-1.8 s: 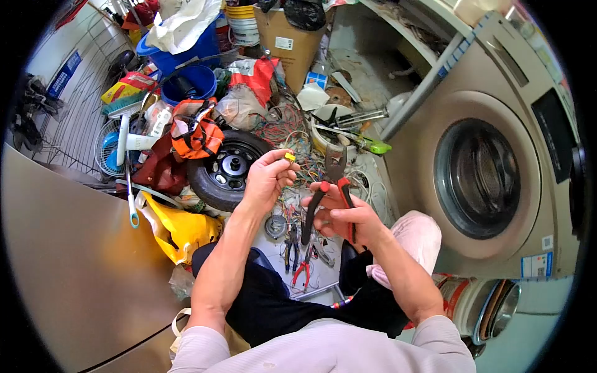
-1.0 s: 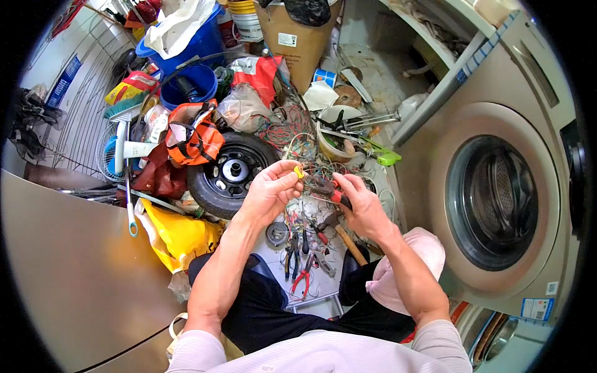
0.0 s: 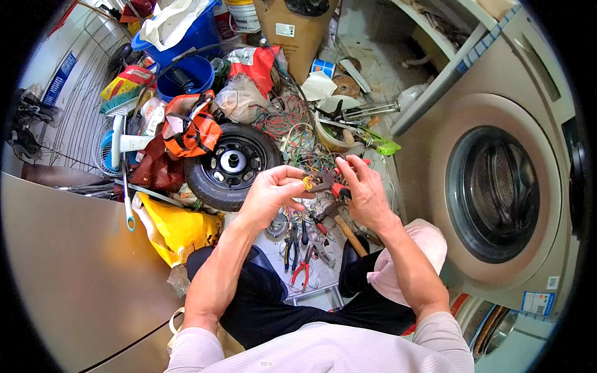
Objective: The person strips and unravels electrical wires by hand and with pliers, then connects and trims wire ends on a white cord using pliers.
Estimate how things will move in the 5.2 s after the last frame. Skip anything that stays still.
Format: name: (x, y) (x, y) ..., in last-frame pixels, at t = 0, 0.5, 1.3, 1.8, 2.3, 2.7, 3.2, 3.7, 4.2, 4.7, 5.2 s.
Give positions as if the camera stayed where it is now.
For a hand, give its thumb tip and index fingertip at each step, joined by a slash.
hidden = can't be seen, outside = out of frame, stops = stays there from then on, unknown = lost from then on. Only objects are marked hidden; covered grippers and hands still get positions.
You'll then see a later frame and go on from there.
large red and black pliers: (336, 187) (334, 192) (330, 197) (330, 184) (321, 245) stops
small yellow coil bobbin: (308, 184) (311, 187) (307, 189) (293, 167) (302, 177) (310, 188) (311, 191) (298, 180) (298, 165) hidden hidden
thin copper wire strand: hidden hidden hidden hidden hidden (319, 185) (322, 186) (378, 142) (370, 144) (337, 174) (344, 166)
left hand: (304, 184)/(306, 175) (306, 188)/(307, 179) (299, 189)/(302, 181) (286, 166)/(293, 159) (295, 177)/(302, 168) (306, 189)/(310, 177) (309, 196)/(314, 184) (297, 184)/(299, 173) (298, 168)/(300, 156) (336, 175)/(337, 176) (325, 166)/(328, 166)
right hand: (353, 189)/(341, 161) (349, 192)/(340, 170) (342, 201)/(335, 179) (333, 202)/(332, 185) (321, 255)/(329, 250) (326, 169)/(318, 173) (326, 175)/(326, 172) (402, 133)/(397, 131) (382, 144)/(378, 142) (342, 179)/(336, 176) (360, 168)/(356, 164)

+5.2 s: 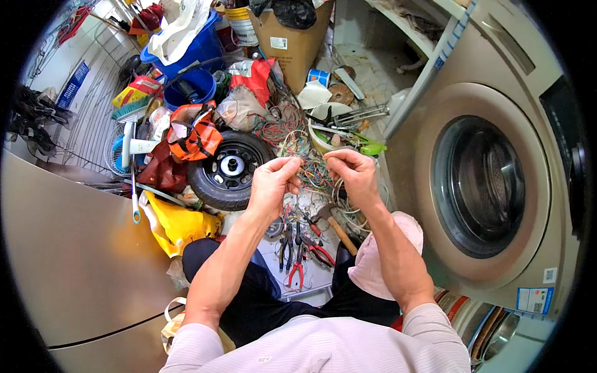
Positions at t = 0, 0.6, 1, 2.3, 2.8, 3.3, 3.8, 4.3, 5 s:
small yellow coil bobbin: hidden hidden hidden (291, 183) (300, 183) (299, 182) (307, 182) (298, 183) (286, 185)
thin copper wire strand: (314, 160) (314, 161) (314, 167) (398, 132) (303, 189) (294, 204) (322, 172) (317, 183) hidden
left hand: (296, 160)/(301, 161) (297, 159)/(301, 161) (309, 170)/(313, 172) (282, 175)/(290, 178) (295, 183)/(298, 180) (295, 182)/(300, 183) (296, 182)/(300, 182) (303, 192)/(309, 177) (284, 191)/(292, 179)
right hand: (329, 161)/(326, 158) (329, 164)/(326, 163) (326, 158)/(318, 155) (380, 130)/(373, 131) (305, 183)/(301, 168) (306, 184)/(302, 174) (336, 152)/(328, 159) (324, 158)/(317, 163) (334, 157)/(328, 160)

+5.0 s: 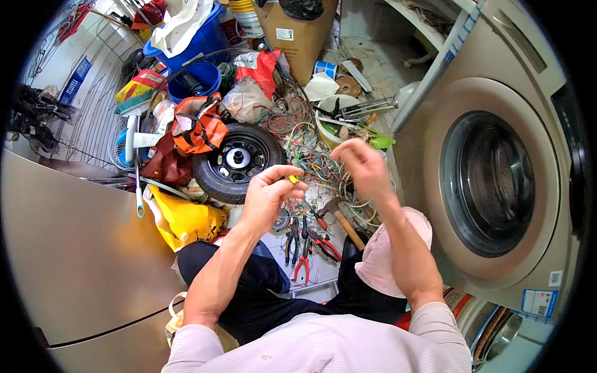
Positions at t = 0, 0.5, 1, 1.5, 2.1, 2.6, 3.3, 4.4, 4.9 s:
small yellow coil bobbin: (294, 179) (299, 182) (312, 179) (311, 179) (303, 188) (299, 182) (269, 180) (283, 180) (268, 182)
thin copper wire strand: hidden hidden (324, 166) (327, 164) (421, 127) (426, 133) (432, 140) (336, 149) (322, 199)
left hand: (292, 185)/(300, 173) (295, 183)/(303, 173) (306, 179)/(310, 169) (308, 181)/(311, 170) (306, 193)/(305, 182) (299, 189)/(295, 169) (270, 185)/(268, 173) (283, 187)/(280, 170) (264, 185)/(266, 174)
right hand: (344, 150)/(337, 153) (305, 184)/(307, 176) (331, 162)/(331, 164) (335, 156)/(334, 163) (415, 122)/(408, 130) (311, 186)/(310, 161) (448, 130)/(444, 125) (345, 146)/(339, 149) (313, 178)/(312, 186)

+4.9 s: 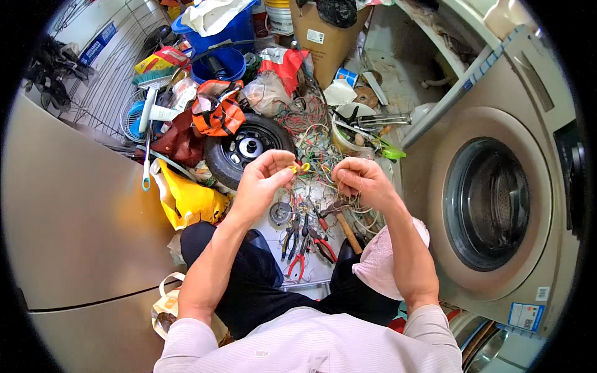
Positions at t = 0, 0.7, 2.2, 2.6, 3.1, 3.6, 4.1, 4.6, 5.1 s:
small yellow coil bobbin: (296, 169) (291, 231) (282, 241) (256, 240) hidden hidden hidden hidden hidden
thin copper wire strand: (343, 193) (339, 229) (330, 233) (348, 223) (414, 184) (377, 184) (341, 192) (256, 209) hidden
left hand: (292, 171)/(295, 161) (299, 210)/(309, 216) (279, 213)/(301, 224) (242, 208)/(268, 229) (255, 213)/(269, 221) (184, 203)/(192, 207) (152, 196)/(158, 195) (280, 263)/(287, 240) (241, 225)/(251, 235)
right hand: (338, 172)/(335, 180) (339, 199)/(335, 206) (330, 216)/(326, 222) (355, 201)/(351, 204) (391, 180)/(384, 184) (357, 182)/(351, 187) (341, 191)/(336, 197) (263, 198)/(258, 208) (265, 247)/(249, 219)

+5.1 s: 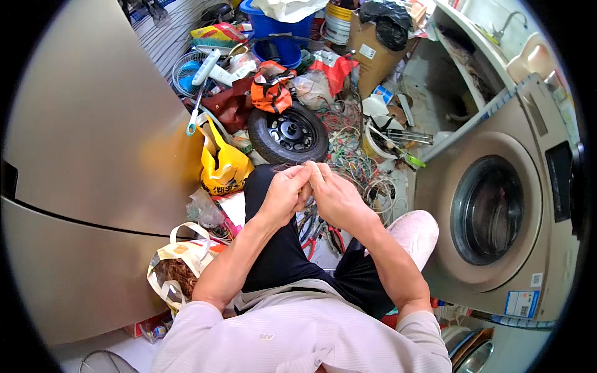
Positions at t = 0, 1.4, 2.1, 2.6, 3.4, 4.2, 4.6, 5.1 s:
small yellow coil bobbin: hidden hidden (287, 176) (330, 155) (374, 134) (365, 143) (362, 153) (357, 155)
wavy pale yellow wire: hidden hidden hidden hidden hidden (406, 136) (417, 137) (368, 147)
left hand: (308, 165)/(312, 177) (175, 274)/(161, 273) (293, 183)/(302, 159) (367, 142)/(371, 133) (370, 135)/(373, 132) (366, 146)/(367, 141) (362, 155)/(363, 152) (361, 158)/(358, 152)
right hand: (319, 192)/(313, 164) (315, 188)/(309, 182) (330, 186)/(327, 180) (366, 157)/(369, 141) (381, 137)/(382, 132) (428, 132)/(426, 134) (437, 135)/(434, 135) (375, 150)/(363, 153)

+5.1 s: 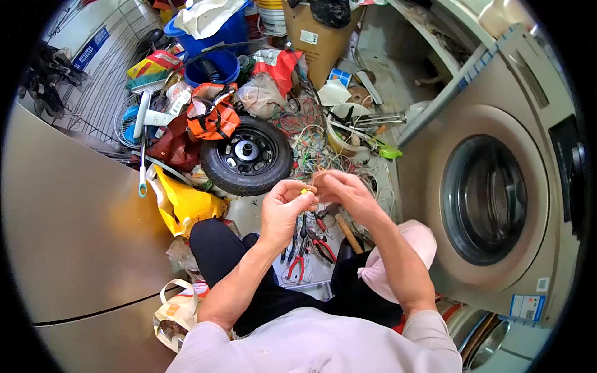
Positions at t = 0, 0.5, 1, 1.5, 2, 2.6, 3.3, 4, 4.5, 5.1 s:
small yellow coil bobbin: (305, 191) (311, 226) (306, 245) (342, 191) (278, 247) (279, 245) (320, 297) (294, 263) (322, 291) (256, 254)
wavy pale yellow wire: (317, 174) (331, 185) (434, 154) (445, 194) (401, 174) (421, 185) (393, 160) (430, 177) (421, 154) (402, 146)
left hand: (309, 194)/(306, 187) (311, 226)/(312, 218) (304, 249)/(306, 238) (253, 238)/(260, 233) (269, 245)/(283, 236) (269, 245)/(272, 239) (321, 301)/(321, 298) (293, 257)/(294, 256) (321, 297)/(320, 297) (256, 259)/(259, 250)
right hand: (327, 176)/(315, 180) (338, 184)/(332, 178) (420, 160)/(410, 156) (473, 172)/(467, 164) (402, 180)/(392, 173) (405, 192)/(394, 189) (375, 169)/(365, 167) (417, 179)/(407, 172) (401, 157)/(393, 155) (388, 168)/(380, 163)

